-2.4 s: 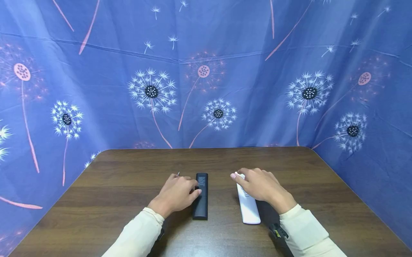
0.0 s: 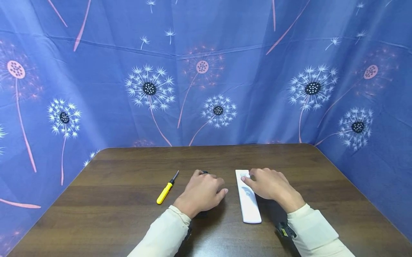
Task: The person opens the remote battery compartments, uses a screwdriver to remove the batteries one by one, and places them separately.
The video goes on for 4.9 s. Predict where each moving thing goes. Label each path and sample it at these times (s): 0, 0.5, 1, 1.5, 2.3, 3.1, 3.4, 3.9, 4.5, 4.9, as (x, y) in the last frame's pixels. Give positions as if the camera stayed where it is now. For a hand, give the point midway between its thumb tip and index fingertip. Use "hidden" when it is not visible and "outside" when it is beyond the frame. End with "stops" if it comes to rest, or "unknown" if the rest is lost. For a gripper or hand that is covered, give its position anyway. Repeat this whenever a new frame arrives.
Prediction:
white remote control: (248, 196) (248, 196) (248, 196) (248, 196) (246, 196) (246, 196) (246, 196) (244, 192) (241, 184) (240, 184)
white battery cover: (250, 208) (250, 208) (250, 208) (250, 208) (249, 208) (247, 208) (249, 210) (246, 204) (243, 197) (241, 197)
left hand: (228, 190) (234, 196) (237, 198) (238, 202) (238, 204) (237, 206) (238, 205) (234, 200) (233, 189) (234, 185)
right hand: (251, 178) (253, 187) (253, 187) (250, 191) (248, 192) (247, 188) (247, 188) (244, 185) (243, 175) (241, 174)

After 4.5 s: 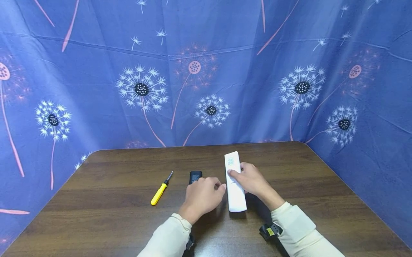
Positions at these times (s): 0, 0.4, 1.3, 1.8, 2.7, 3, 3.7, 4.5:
left hand: (227, 188) (227, 184) (235, 187) (235, 189) (236, 192) stops

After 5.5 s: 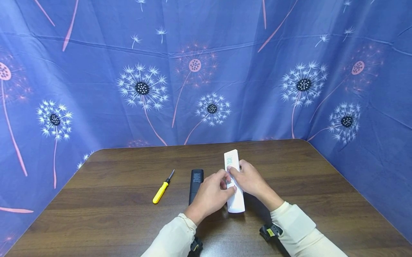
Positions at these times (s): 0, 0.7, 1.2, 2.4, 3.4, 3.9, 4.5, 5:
white battery cover: (235, 197) (234, 197) (236, 197) (233, 197) (231, 197) (231, 198) (229, 197) (225, 195)

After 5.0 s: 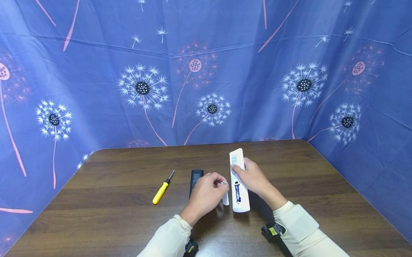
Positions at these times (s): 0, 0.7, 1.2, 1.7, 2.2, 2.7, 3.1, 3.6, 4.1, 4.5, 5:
white remote control: (239, 181) (243, 178) (245, 177) (246, 175) (246, 176) (245, 176) (245, 176) (244, 177) stops
white battery cover: (225, 196) (226, 201) (228, 205) (233, 203) (236, 206) (237, 213) (237, 212) (235, 215) (229, 215) stops
left hand: (229, 187) (232, 194) (236, 199) (239, 200) (239, 205) (240, 208) (241, 208) (239, 209) (231, 202) (226, 201) (216, 196)
right hand: (239, 166) (242, 164) (244, 162) (247, 162) (246, 162) (245, 163) (245, 163) (244, 163) (243, 164) stops

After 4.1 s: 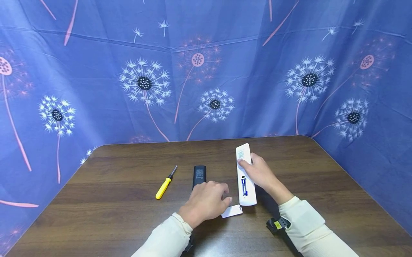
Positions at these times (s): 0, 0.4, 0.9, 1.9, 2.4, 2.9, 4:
left hand: (233, 198) (228, 198) (219, 193) (202, 189) (190, 186) (182, 185) (169, 182)

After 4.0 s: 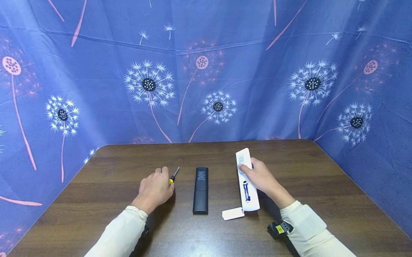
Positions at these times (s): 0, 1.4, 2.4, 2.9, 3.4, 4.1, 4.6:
yellow-handled screwdriver: (169, 183) (171, 184) (174, 183) (175, 180) (177, 180) (181, 182) (183, 181)
left hand: (171, 183) (171, 189) (176, 188) (177, 182) (178, 181) (181, 184) (184, 185)

